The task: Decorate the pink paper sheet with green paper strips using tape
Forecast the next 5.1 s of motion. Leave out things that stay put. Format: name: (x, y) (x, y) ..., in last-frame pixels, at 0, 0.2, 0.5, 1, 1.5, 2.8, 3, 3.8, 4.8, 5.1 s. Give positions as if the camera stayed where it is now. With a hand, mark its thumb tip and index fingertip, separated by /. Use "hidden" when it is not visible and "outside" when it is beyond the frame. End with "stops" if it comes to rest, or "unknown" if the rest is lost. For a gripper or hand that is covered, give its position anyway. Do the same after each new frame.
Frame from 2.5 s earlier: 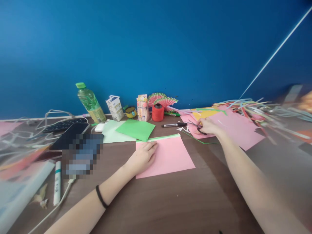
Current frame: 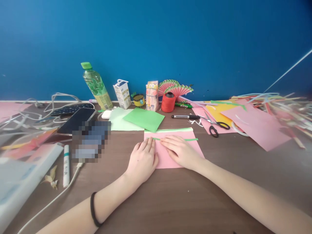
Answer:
bright green paper sheet: (144, 119) (144, 119) (144, 119) (144, 119) (144, 119) (144, 119) (144, 119) (144, 119) (146, 117) (139, 105)
left hand: (155, 153)/(155, 142) (155, 153)/(156, 141) (156, 152)/(156, 142) (155, 152)/(156, 142) (149, 149)/(154, 140) (147, 141)/(153, 142) (147, 141)/(152, 142) (145, 142)/(152, 143) (138, 126)/(143, 118) (130, 116)/(133, 115)

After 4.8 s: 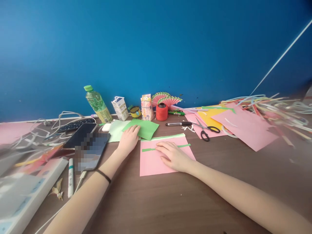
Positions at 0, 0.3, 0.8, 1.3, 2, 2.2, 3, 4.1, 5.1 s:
bright green paper sheet: (141, 128) (135, 118) (138, 114) (137, 123) (134, 128) stops
white tape roll: hidden (146, 128) (146, 128) (145, 129) (136, 117) (136, 122) (145, 130) (155, 138) (155, 138)
left hand: (136, 136)/(140, 128) (127, 127)/(130, 126) (135, 127)/(139, 125) (143, 133)/(143, 133) (130, 118)/(130, 122) (129, 119)/(134, 121) (138, 128)/(140, 134) (156, 144)/(156, 143) (158, 144)/(157, 146)
right hand: (163, 156)/(155, 150) (163, 156)/(155, 151) (162, 156)/(156, 150) (162, 156)/(155, 151) (163, 156)/(155, 152) (162, 156)/(155, 151) (162, 156)/(155, 148) (166, 151)/(158, 141) (163, 145)/(165, 147)

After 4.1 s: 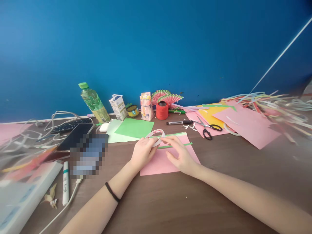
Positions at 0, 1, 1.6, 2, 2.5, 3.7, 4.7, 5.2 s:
black-handled scissors: (205, 127) (205, 127) (205, 127) (205, 127) (205, 126) (208, 115) (204, 116) (200, 116)
right hand: (169, 152)/(161, 140) (166, 145)/(168, 147) (169, 138)/(172, 140) (182, 127)/(184, 128) (207, 134)/(208, 129) (209, 122)/(214, 116) (209, 121)/(208, 115) (203, 121)/(200, 116)

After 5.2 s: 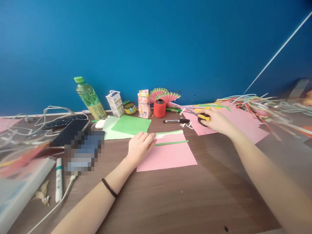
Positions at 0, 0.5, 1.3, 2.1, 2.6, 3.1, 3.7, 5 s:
black-handled scissors: (196, 114) (196, 112) (185, 142) (180, 142) (180, 142) (179, 142) (180, 142) (184, 143)
left hand: (154, 139)/(153, 137) (154, 139)/(153, 137) (156, 141)/(156, 138) (156, 141)/(157, 139) stops
right hand: (199, 120)/(196, 115) (194, 118)/(191, 114) (194, 145)/(185, 148) (188, 146)/(179, 147) (188, 146)/(178, 146) (188, 146)/(178, 146) (189, 146)/(178, 146) (191, 146)/(182, 144)

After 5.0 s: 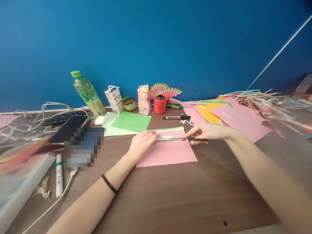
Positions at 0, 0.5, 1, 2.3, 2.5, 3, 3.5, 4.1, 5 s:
black-handled scissors: (184, 139) (194, 115) (201, 122) (205, 123) stops
white tape roll: (155, 134) (151, 134) (146, 129) (169, 129) (170, 131) (168, 136) (167, 135) (164, 135) (161, 133)
left hand: (158, 139)/(158, 137) (153, 136)/(154, 133) (154, 132)/(152, 135) (174, 142)/(181, 145) (172, 144)/(181, 147) (170, 139)/(176, 144) (166, 139)/(171, 143) (165, 138)/(172, 135) (168, 138)/(169, 131)
right hand: (191, 143)/(181, 140) (194, 121)/(193, 120) (206, 127)/(205, 124) (171, 131)/(178, 132) (171, 133)/(178, 133) (172, 136)/(176, 139) (173, 143)/(177, 148) (174, 146)/(173, 153) (176, 146)/(174, 151)

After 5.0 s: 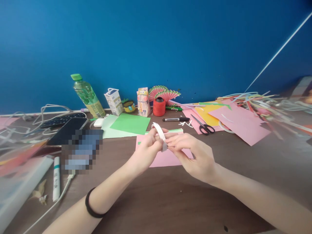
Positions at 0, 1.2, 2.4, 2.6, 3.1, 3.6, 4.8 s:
white tape roll: (159, 136) (167, 145) (132, 135) (129, 134) (127, 137) (114, 138) hidden
short white piece of tape: hidden (173, 138) (162, 132) (160, 134) (160, 134) (157, 135) (146, 133)
left hand: (167, 141)/(168, 133) (168, 153)/(179, 151) unknown
right hand: (175, 149)/(173, 153) (181, 133)/(182, 122) (174, 129)/(169, 127) (171, 132)/(167, 129) (170, 133)/(167, 129) (166, 138)/(163, 133) (151, 130)/(149, 133)

